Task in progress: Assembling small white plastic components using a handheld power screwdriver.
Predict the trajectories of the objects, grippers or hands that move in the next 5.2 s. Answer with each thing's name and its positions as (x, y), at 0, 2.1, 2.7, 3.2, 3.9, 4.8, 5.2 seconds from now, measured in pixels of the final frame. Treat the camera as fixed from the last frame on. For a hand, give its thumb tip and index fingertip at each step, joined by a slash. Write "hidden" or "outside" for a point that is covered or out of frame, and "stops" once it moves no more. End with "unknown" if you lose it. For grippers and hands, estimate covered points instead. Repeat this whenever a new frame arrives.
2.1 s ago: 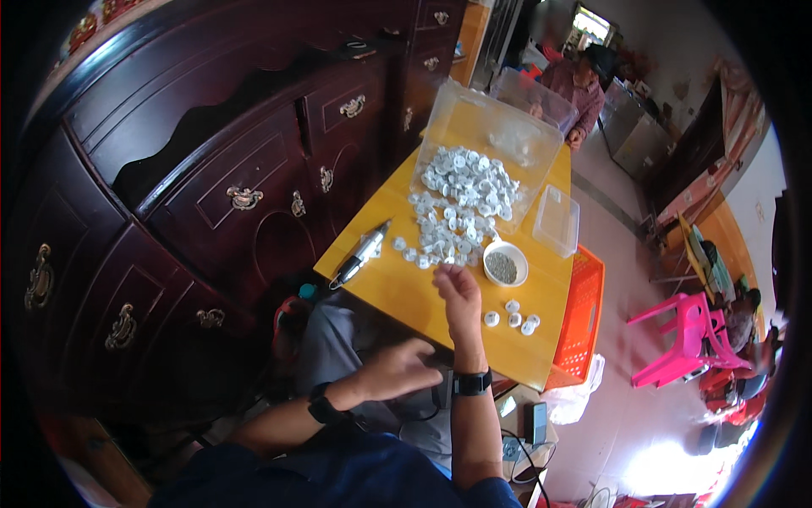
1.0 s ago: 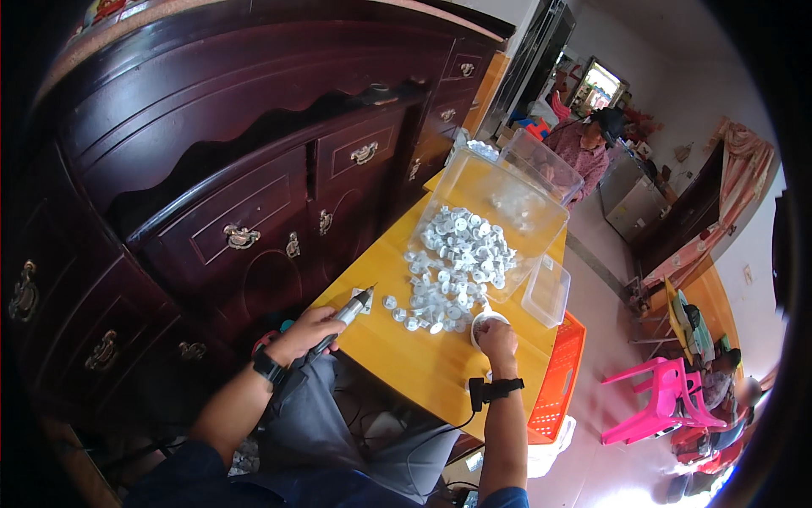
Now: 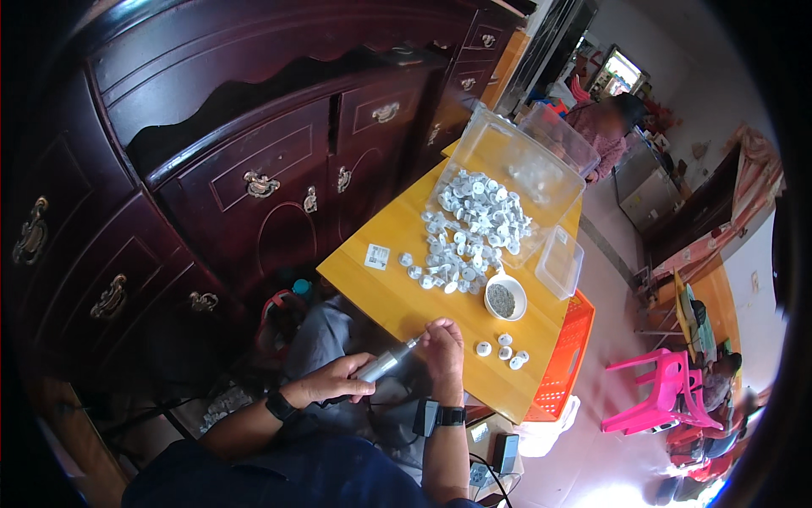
silver power screwdriver: (381, 366) (367, 347) (383, 351) (393, 349) stops
left hand: (376, 390)/(383, 372) (365, 370)/(370, 357) (381, 375)/(385, 361) (391, 372)/(395, 348) (391, 370)/(393, 347) (391, 366)/(396, 351) (391, 363)/(396, 354)
right hand: (434, 325)/(434, 320) (448, 295)/(454, 287) (439, 317)/(444, 312) (434, 321)/(438, 311) stops

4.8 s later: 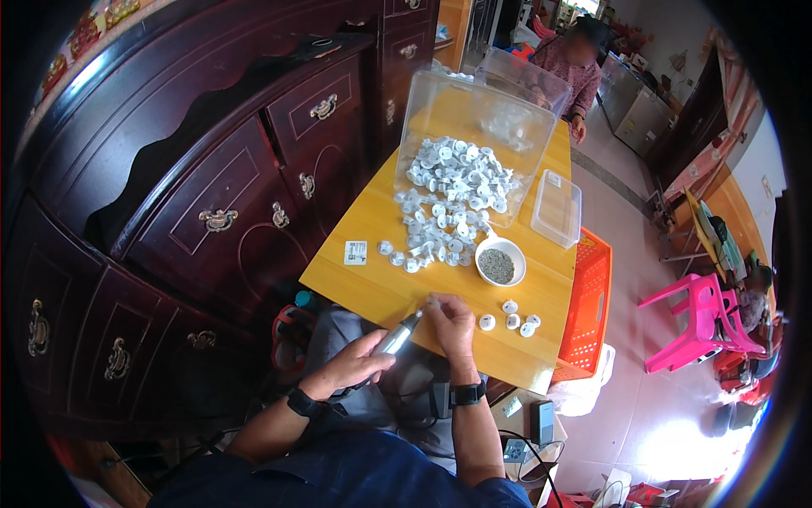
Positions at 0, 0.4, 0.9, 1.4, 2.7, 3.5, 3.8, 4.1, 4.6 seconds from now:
silver power screwdriver: (393, 340) (393, 340) (398, 352) (387, 351) (378, 349) (359, 344) (362, 345) (367, 350) (349, 357)
left hand: (394, 360)/(399, 343) (393, 357)/(398, 346) (397, 375)/(404, 353) (386, 375)/(393, 353) (379, 371)/(384, 347) (358, 368)/(362, 333) (360, 367)/(368, 341) (368, 375)/(371, 344) (352, 383)/(356, 353)
right hand: (429, 307)/(431, 296) (432, 306)/(434, 297) (495, 311)/(491, 303) (505, 276)/(503, 268) (423, 303)/(420, 302) (405, 298)/(404, 294) (407, 297)/(405, 293) (410, 298)/(407, 290) (423, 263)/(430, 249)

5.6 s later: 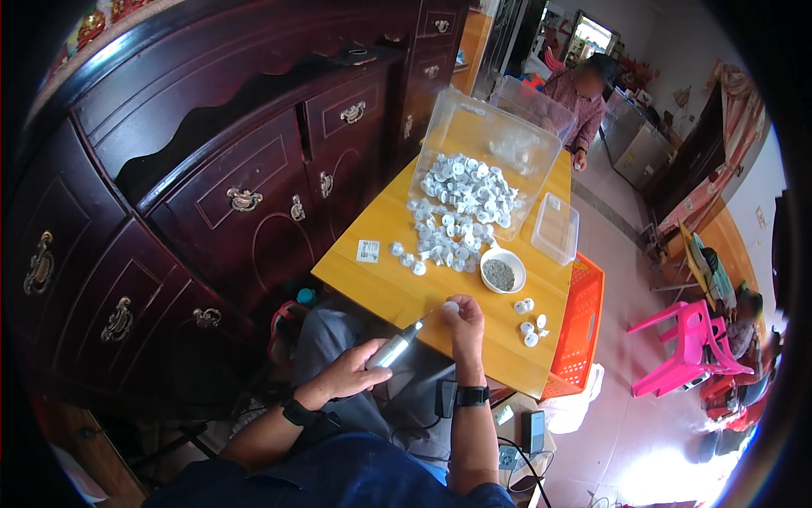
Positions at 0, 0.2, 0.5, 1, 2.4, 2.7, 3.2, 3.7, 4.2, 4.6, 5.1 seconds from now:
small white plastic component: (450, 309) (449, 307) (446, 309) (445, 307) (457, 311) (475, 300) stops
right hand: (445, 306)/(450, 301) (448, 304)/(452, 300) (444, 309)/(446, 301) (443, 307)/(441, 303) (448, 310)/(449, 302) (466, 302)/(469, 297) (436, 307)/(431, 314) (439, 309)/(431, 309) (436, 313)/(429, 317) (454, 302)/(445, 301) (471, 299)/(484, 293)

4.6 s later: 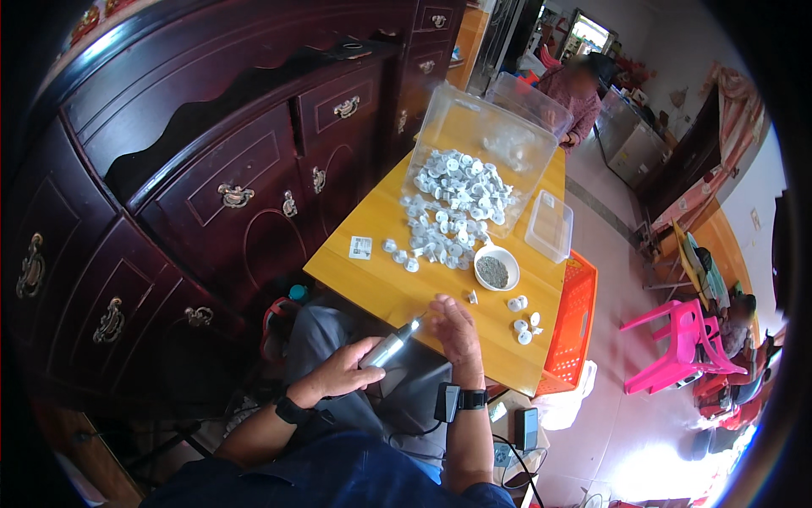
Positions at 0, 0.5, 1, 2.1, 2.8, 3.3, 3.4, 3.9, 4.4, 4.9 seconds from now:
small white plastic component: (471, 296) (473, 296) (455, 302) (433, 311) stops
right hand: (448, 299)/(438, 298) (465, 297)/(478, 291) (459, 306)/(459, 294) (433, 310)/(433, 306) (430, 312)/(432, 306) stops

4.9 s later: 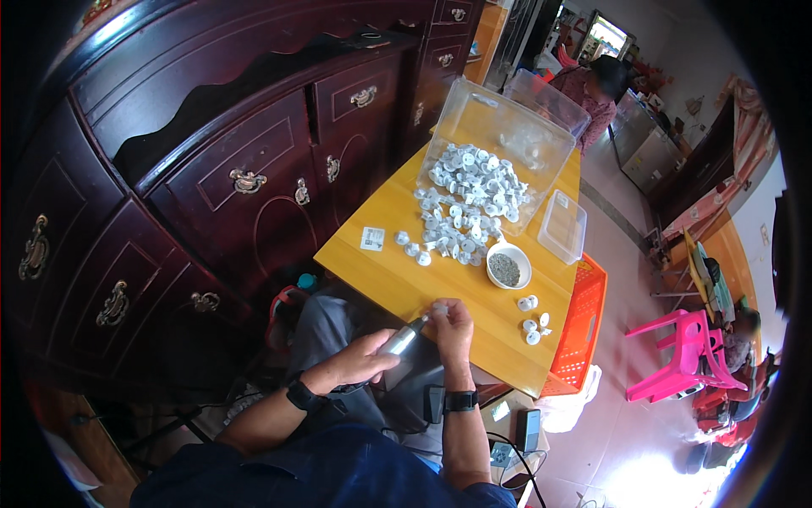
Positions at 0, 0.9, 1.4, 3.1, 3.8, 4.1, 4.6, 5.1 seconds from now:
silver power screwdriver: (398, 340) (397, 340) (398, 340) (390, 343) (390, 346) (390, 343) (382, 336) (377, 332)
left hand: (398, 359)/(405, 340) (397, 359)/(403, 341) (396, 357)/(403, 341) (387, 368)/(399, 344) (390, 367)/(401, 344) (389, 366)/(399, 342) (382, 357)/(387, 329) (376, 354)/(384, 329)
right hand: (436, 306)/(435, 304) (435, 307)/(435, 305) (434, 308)/(434, 305) (500, 268)/(509, 269) (506, 258)/(509, 260) (477, 273)/(477, 270) (425, 289)/(423, 288) (418, 291)/(418, 288)

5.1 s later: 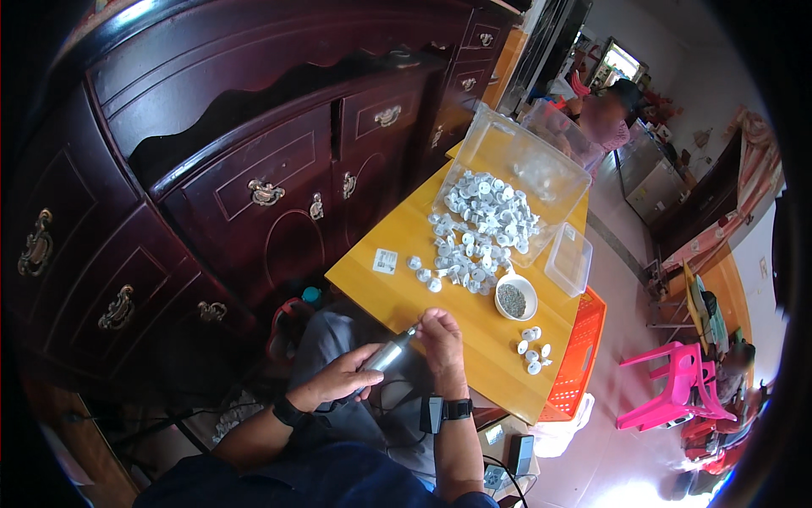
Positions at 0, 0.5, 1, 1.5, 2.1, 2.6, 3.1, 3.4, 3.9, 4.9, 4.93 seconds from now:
silver power screwdriver: (384, 354) (378, 351) (373, 343) (378, 349) (397, 359) (398, 357) (396, 356) (395, 357) (397, 345) (368, 322) (369, 322)
small white plastic component: (434, 284) (434, 284) (435, 285) (444, 297) (444, 324) (440, 324) (439, 326) (438, 325) (440, 326) (470, 321) (464, 322)
left hand: (383, 376)/(391, 351) (375, 369)/(385, 348) (373, 365)/(380, 337) (378, 371)/(385, 342) (393, 375)/(402, 351) (393, 374)/(402, 351) (393, 372)/(401, 351) (393, 370)/(402, 351) (394, 355)/(401, 339) (374, 337)/(372, 313) (374, 338)/(372, 315)
right hand: (427, 316)/(427, 314) (421, 312)/(422, 307) (434, 289)/(442, 282) (441, 301)/(446, 293) (440, 321)/(439, 314) (437, 321)/(434, 316) (435, 321)/(432, 318) (433, 323)/(431, 320) (433, 323)/(432, 319) (467, 318)/(476, 308) (458, 318)/(467, 308)

